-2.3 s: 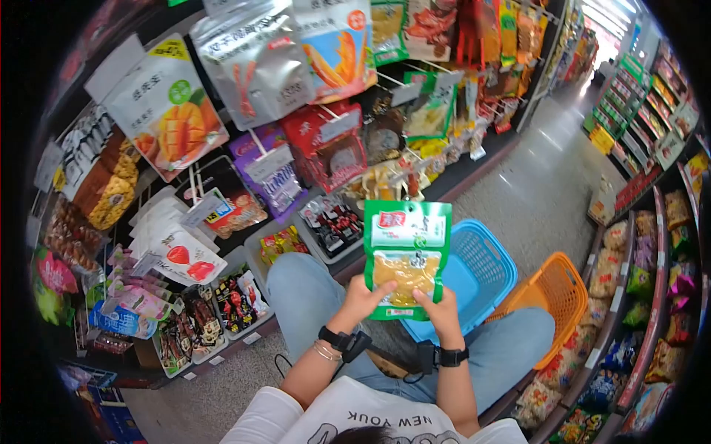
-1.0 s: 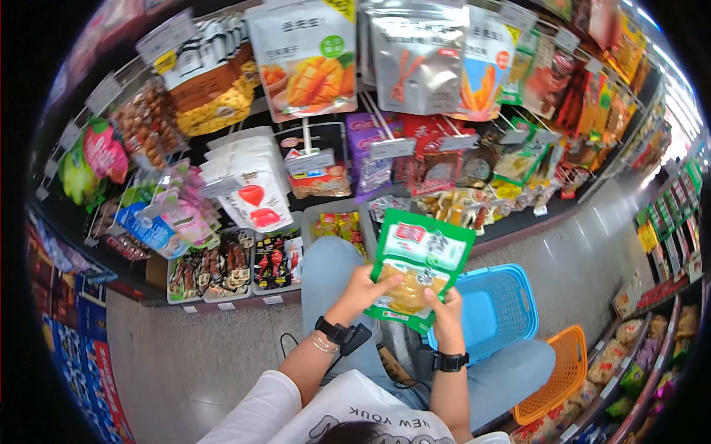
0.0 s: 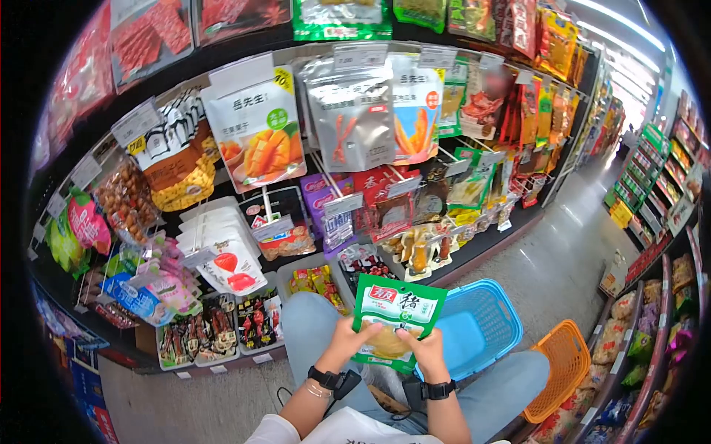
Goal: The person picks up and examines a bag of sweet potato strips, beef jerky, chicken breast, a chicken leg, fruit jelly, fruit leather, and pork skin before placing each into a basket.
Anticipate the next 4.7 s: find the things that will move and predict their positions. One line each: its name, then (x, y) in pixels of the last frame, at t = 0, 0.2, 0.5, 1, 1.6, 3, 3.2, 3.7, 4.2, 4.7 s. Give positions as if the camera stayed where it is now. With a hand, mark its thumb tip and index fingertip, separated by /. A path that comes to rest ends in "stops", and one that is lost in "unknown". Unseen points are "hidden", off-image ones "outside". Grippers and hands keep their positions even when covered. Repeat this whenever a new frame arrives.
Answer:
green pork skin snack bag: (394, 321) (406, 319) (443, 280) (487, 172) (471, 113) (459, 103) (459, 110) stops
left hand: (378, 327)/(379, 321) (392, 323)/(393, 319) (427, 287)/(425, 282) (477, 172)/(475, 172) (457, 145)/(448, 138) (454, 156)/(435, 135) (451, 161)/(431, 140) (448, 237)/(448, 231) (434, 329)/(430, 325) (438, 344)/(433, 339)
right hand: (399, 333)/(401, 323) (413, 330)/(415, 322) (464, 280)/(475, 267) (505, 143)/(512, 144) (477, 81)/(486, 85) (478, 68)/(486, 73) (478, 74)/(491, 78) (496, 189)/(502, 187) (463, 338)/(466, 339) (460, 330)/(461, 330)

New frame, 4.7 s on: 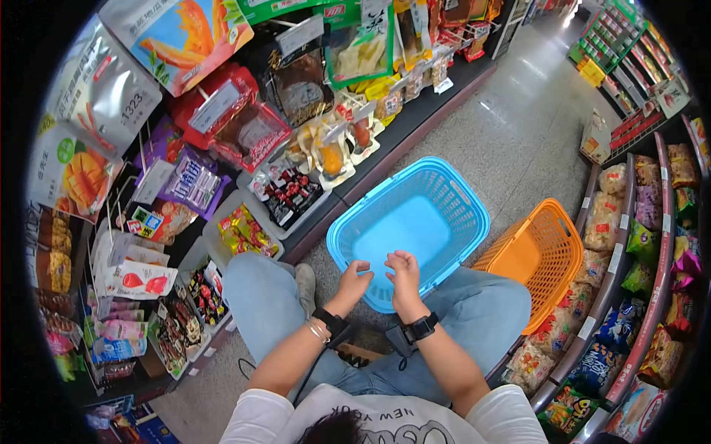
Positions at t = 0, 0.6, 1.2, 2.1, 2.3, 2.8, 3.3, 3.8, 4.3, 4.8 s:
blue plastic basket: (408, 231) (408, 231) (408, 231) (408, 231) (408, 231) (408, 231) (399, 238) (352, 282) (345, 289) (341, 298)
left hand: (373, 273)/(368, 264) (376, 299)/(371, 290) (371, 310)/(368, 302) (176, 370)/(177, 360) (198, 389)/(200, 381) (194, 406)/(194, 400) outside/(197, 443) outside (194, 430)/(193, 425) (168, 394)/(168, 389)
right hand: (391, 256)/(396, 253) (404, 269)/(404, 264) (372, 287)/(377, 280) (483, 357)/(483, 340) (481, 327)/(476, 320) (428, 271)/(424, 266) (336, 284)/(349, 273) (296, 313)/(301, 305) (304, 314)/(305, 313) (278, 304)/(285, 300)

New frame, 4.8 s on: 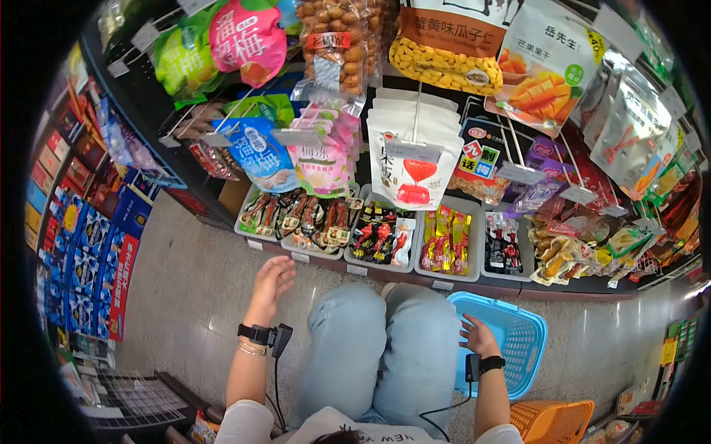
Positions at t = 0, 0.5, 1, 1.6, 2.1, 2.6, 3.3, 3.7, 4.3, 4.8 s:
white fruit leather pouch with red fruit picture: (413, 173) (413, 173) (413, 173) (412, 179) (399, 236) (417, 289) (520, 373) (486, 366) (452, 354) (445, 352)
left hand: (282, 264)/(287, 260) (310, 221)/(315, 218) (362, 186)/(372, 182) (380, 174)/(373, 167) (357, 225)/(358, 224) (394, 283)/(397, 271) (513, 358)/(513, 354) (486, 354)/(489, 350) (465, 334)/(464, 329) (469, 333)/(466, 328)
right hand: (470, 317)/(462, 316) (484, 315)/(476, 315) (473, 195)/(469, 187) (445, 181)/(450, 176) (443, 234)/(443, 237) (460, 291)/(460, 280) (528, 390)/(528, 390) (487, 385)/(491, 386) (447, 366)/(452, 367) (433, 369)/(439, 368)

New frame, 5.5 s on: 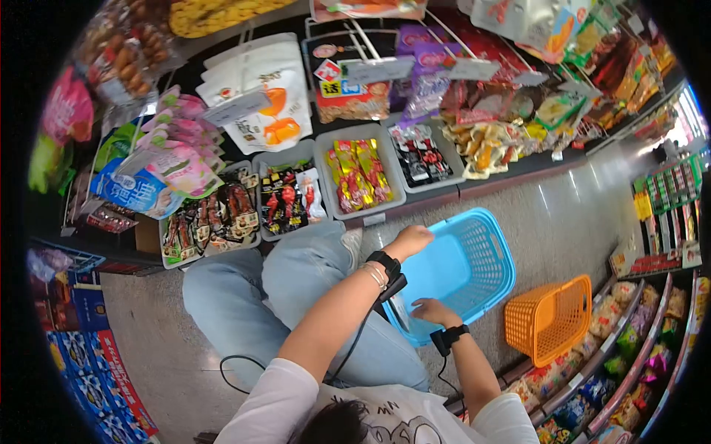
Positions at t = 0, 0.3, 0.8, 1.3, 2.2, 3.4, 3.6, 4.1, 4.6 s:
white fruit leather pouch with orange fruit picture: (264, 111) (264, 111) (268, 110) (276, 118) (282, 193) (261, 207) (268, 206) (262, 214) (348, 213)
left hand: (434, 237)/(430, 236) (378, 166)/(380, 159) (250, 144)/(227, 140) (236, 147)/(232, 144) (234, 210)/(241, 216) (236, 209)/(255, 205) (229, 206)/(250, 202) (216, 215)/(236, 207) (278, 238)/(310, 210)
right hand: (412, 314)/(413, 305) (403, 233)/(398, 224) (292, 129)/(309, 116) (300, 123)/(306, 116) (303, 205)/(303, 199) (272, 238)/(282, 206) (290, 203)/(298, 187) (287, 219)/(289, 214) (406, 248)/(407, 232)

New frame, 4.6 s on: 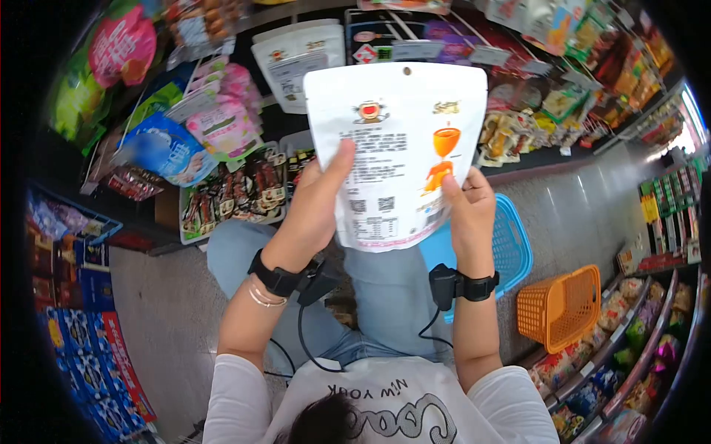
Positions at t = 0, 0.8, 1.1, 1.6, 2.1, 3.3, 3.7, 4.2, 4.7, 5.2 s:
white fruit leather pouch with orange fruit picture: (393, 153) (496, 253) (462, 263) (432, 272) (429, 271) hidden hidden hidden hidden hidden
white fruit leather pouch with orange fruit picture: (298, 64) (298, 64) (298, 64) (298, 64) (298, 64) (298, 64) (310, 68) (305, 73) (302, 73) (301, 96)
left hand: (348, 144)/(370, 135) (485, 250)/(481, 244) (465, 248)/(464, 246) (461, 240)/(460, 239) (456, 228)/(454, 229) (298, 109)/(296, 106) (283, 101)/(264, 98) (288, 99)/(286, 99) (289, 88)/(296, 89) (268, 102)/(280, 102)
right hand: (445, 176)/(444, 168) (507, 266)/(511, 265) (470, 271)/(475, 273) (437, 289)/(444, 288) (433, 287)/(439, 285) (336, 103)/(334, 96) (329, 95)/(341, 87) (321, 104)/(329, 95) (323, 95)/(330, 96) (324, 98)/(331, 96)

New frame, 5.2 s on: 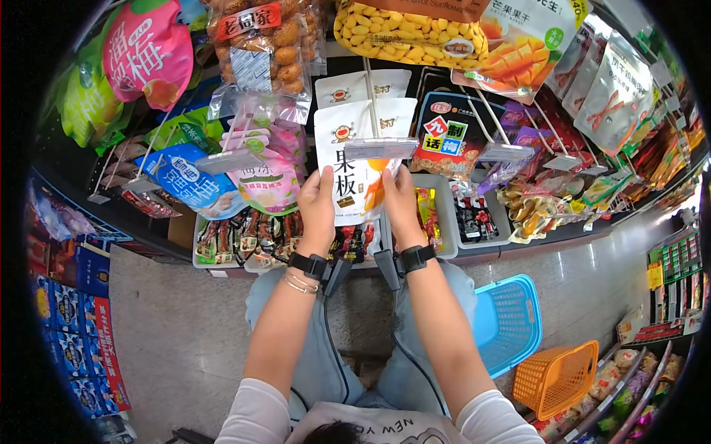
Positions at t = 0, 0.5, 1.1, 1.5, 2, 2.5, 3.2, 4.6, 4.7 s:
white fruit leather pouch with orange fruit picture: (360, 162) (367, 215) (371, 230) (372, 233) (349, 223) (351, 221) (359, 229) (521, 342) (515, 341)
left hand: (326, 169)/(338, 168) (318, 217)/(331, 211) (327, 220)/(340, 219) (339, 224)/(344, 222) (389, 251)/(344, 223) (354, 234)/(362, 233) (330, 221)/(339, 221) (512, 328)/(507, 321) (505, 328)/(500, 322)
right hand: (385, 171)/(390, 165) (415, 208)/(408, 214) (391, 245)/(387, 230) (381, 259)/(383, 232) (361, 257)/(364, 241) (361, 263)/(365, 235) (383, 236)/(382, 232) (527, 354)/(526, 354) (520, 355)/(520, 356)

